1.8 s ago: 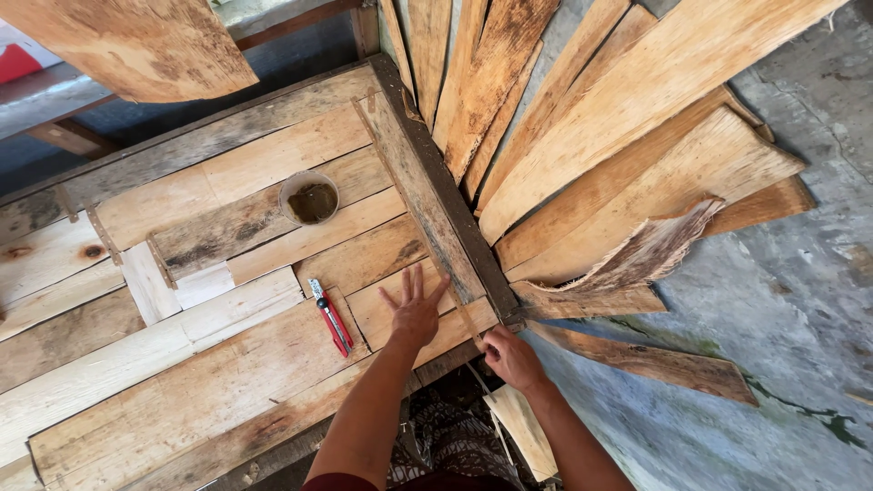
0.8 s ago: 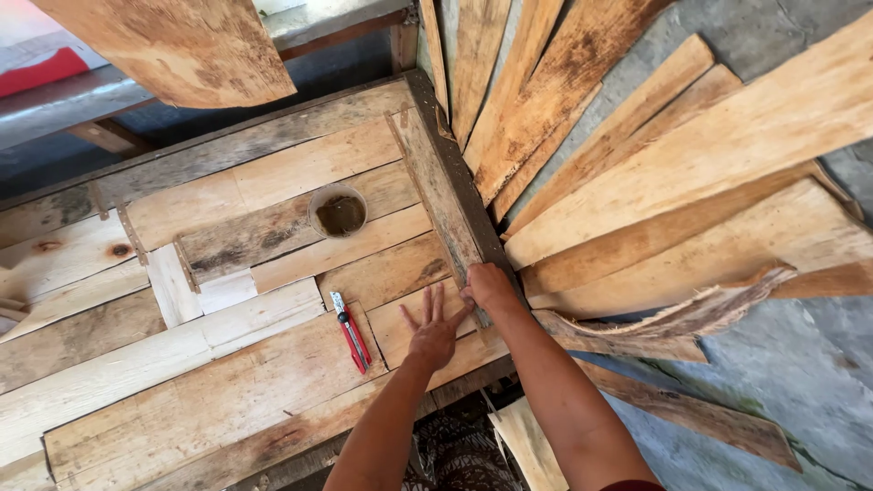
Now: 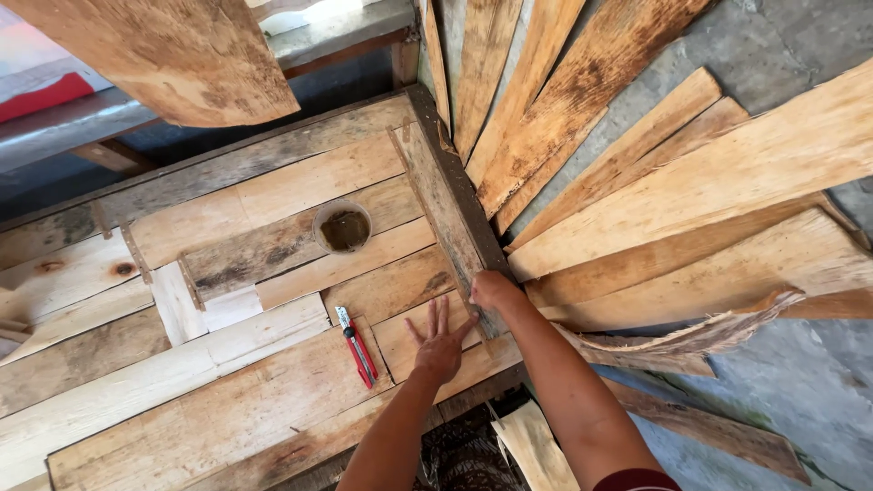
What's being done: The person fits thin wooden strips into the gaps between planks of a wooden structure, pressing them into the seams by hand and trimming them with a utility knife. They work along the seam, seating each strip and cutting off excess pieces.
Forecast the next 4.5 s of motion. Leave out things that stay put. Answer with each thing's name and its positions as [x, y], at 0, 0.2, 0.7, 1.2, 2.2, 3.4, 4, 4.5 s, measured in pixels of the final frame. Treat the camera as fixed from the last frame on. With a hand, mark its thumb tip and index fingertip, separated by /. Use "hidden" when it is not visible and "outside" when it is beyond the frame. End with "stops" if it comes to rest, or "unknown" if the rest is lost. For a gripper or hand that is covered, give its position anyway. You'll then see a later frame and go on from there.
right hand: [470, 304]/[477, 300] [463, 305]/[481, 293] [461, 303]/[480, 293] [456, 295]/[483, 292] [469, 289]/[479, 288] [488, 320]/[498, 312] [493, 332]/[497, 313] [492, 342]/[495, 312]

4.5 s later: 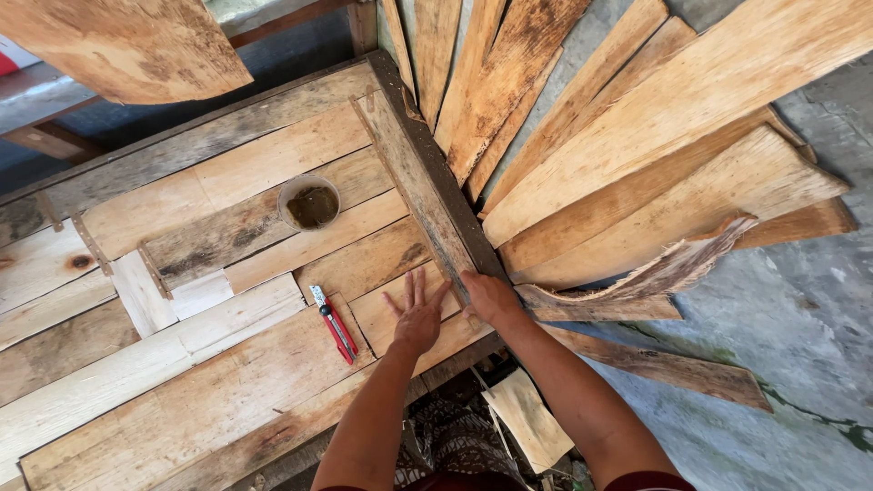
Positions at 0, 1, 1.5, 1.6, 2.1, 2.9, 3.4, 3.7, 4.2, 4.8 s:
thin brown tape-like strip: [472, 321] [474, 320] [475, 325] [475, 326] [480, 327] [484, 333] hidden hidden hidden [437, 348]
left hand: [436, 310]/[449, 281] [439, 310]/[451, 282] [439, 310]/[447, 276] [440, 314]/[447, 286] [482, 328]/[494, 332] [492, 342]/[493, 346] [495, 336]/[497, 347] [496, 340]/[495, 348] [500, 357]/[497, 357] [447, 349]/[446, 345]
right hand: [467, 313]/[468, 283] [470, 313]/[472, 288] [470, 317]/[474, 288] [469, 317]/[474, 289] [473, 314]/[474, 285] [473, 316]/[475, 286] [472, 323]/[474, 288] [470, 320]/[475, 291] [471, 318]/[471, 289] [481, 327]/[481, 301]

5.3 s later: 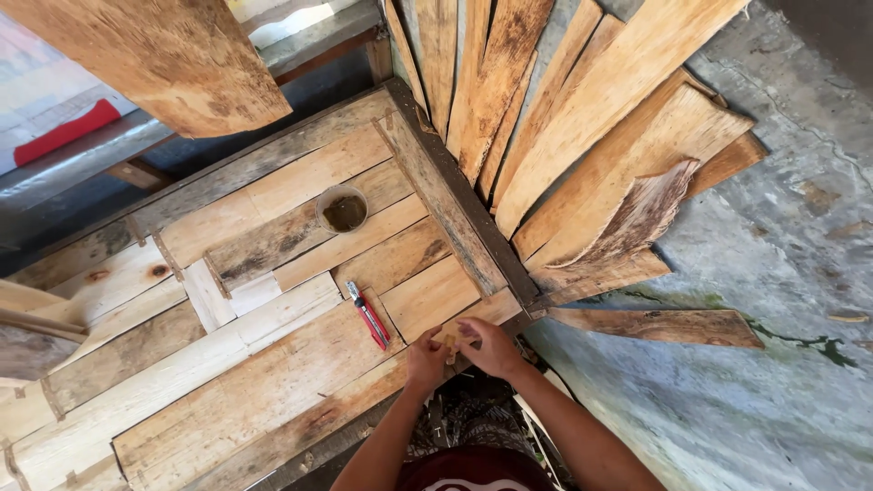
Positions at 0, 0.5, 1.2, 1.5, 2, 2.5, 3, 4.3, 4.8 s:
thin brown tape-like strip: [449, 338] [407, 321] [363, 247] [343, 209] [333, 208] [334, 210] [335, 223] [443, 297] [481, 304]
left hand: [446, 345]/[440, 328] [409, 325]/[409, 322] [350, 256]/[351, 255] [334, 212]/[332, 216] [335, 212]/[325, 219] [332, 209]/[323, 220] [329, 231]/[330, 237] [431, 309]/[427, 312] [475, 329]/[473, 325]
right hand: [456, 344]/[456, 321] [409, 321]/[413, 316] [374, 237]/[374, 232] [348, 198]/[359, 180] [330, 203]/[354, 180] [332, 204]/[362, 188] [339, 202]/[364, 189] [450, 284]/[454, 281] [494, 302]/[501, 298]

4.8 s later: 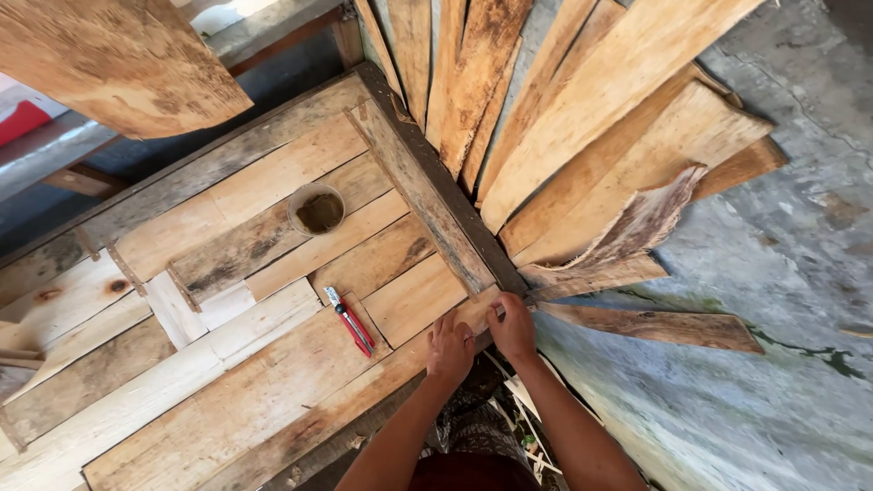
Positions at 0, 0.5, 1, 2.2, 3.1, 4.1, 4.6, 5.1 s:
thin brown tape-like strip: [476, 312] [476, 310] [478, 305] [483, 294] stops
left hand: [471, 339]/[468, 335] [475, 339]/[473, 331] [477, 339]/[471, 328] [490, 326]/[481, 287] [486, 322]/[482, 284] stops
right hand: [490, 310]/[497, 305] [489, 311]/[495, 308] [495, 312]/[496, 307] [494, 312]/[493, 305] [493, 311]/[492, 305] [491, 311]/[492, 307] [494, 307]/[499, 278] [496, 306]/[490, 303]

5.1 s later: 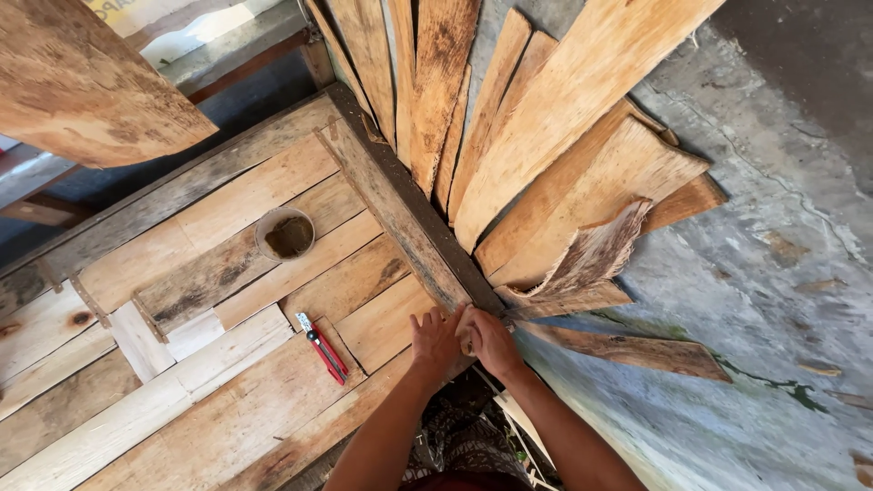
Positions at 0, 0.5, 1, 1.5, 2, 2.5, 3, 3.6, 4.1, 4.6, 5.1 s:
left hand: [458, 338]/[462, 301] [458, 330]/[450, 311] [463, 330]/[455, 330] [462, 328]/[458, 329] [460, 328]/[460, 332] [462, 329]/[460, 329] [462, 330]/[460, 331] [465, 324]/[459, 332] stops
right hand: [469, 328]/[462, 326] [475, 317]/[473, 313] [476, 312]/[473, 308] [473, 309]/[472, 306] [466, 302]/[468, 302] [464, 303]/[467, 303] [477, 315]/[469, 299] [481, 330]/[464, 300] [484, 328]/[465, 305] [460, 318]/[470, 302] [469, 298]/[471, 293]

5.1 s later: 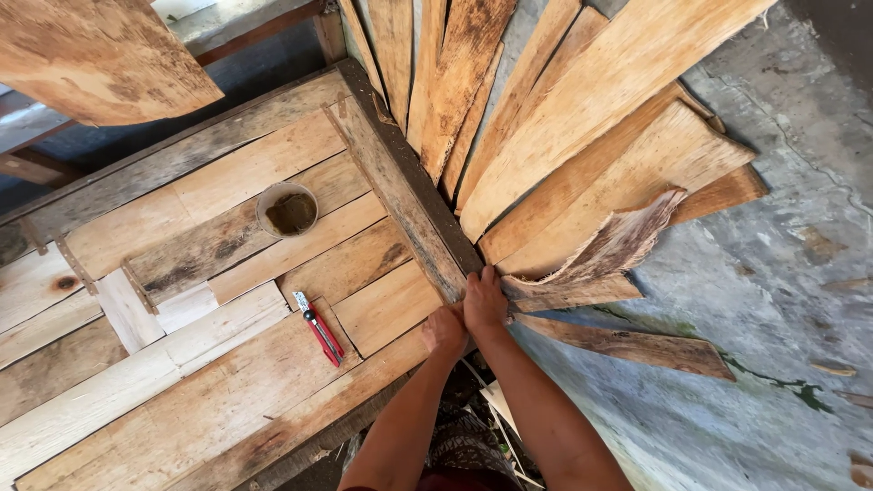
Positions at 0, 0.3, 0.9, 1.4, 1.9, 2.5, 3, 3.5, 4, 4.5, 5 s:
left hand: [462, 310]/[458, 317] [467, 317]/[463, 316] [462, 324]/[458, 328] [446, 301]/[443, 292] [440, 296]/[436, 288] [441, 297]/[436, 289] [439, 297]/[436, 291] [442, 304]/[439, 296] [443, 304]/[439, 295] [441, 309]/[438, 300] [438, 314]/[439, 299]
right hand: [471, 289]/[473, 284] [469, 290]/[473, 278] [466, 299]/[474, 286] [466, 293]/[471, 282] [463, 296]/[469, 288] [468, 272]/[470, 272] [465, 263]/[467, 261] [464, 265]/[465, 260] [468, 267]/[469, 260] [465, 273]/[467, 262] [474, 296]/[471, 287]

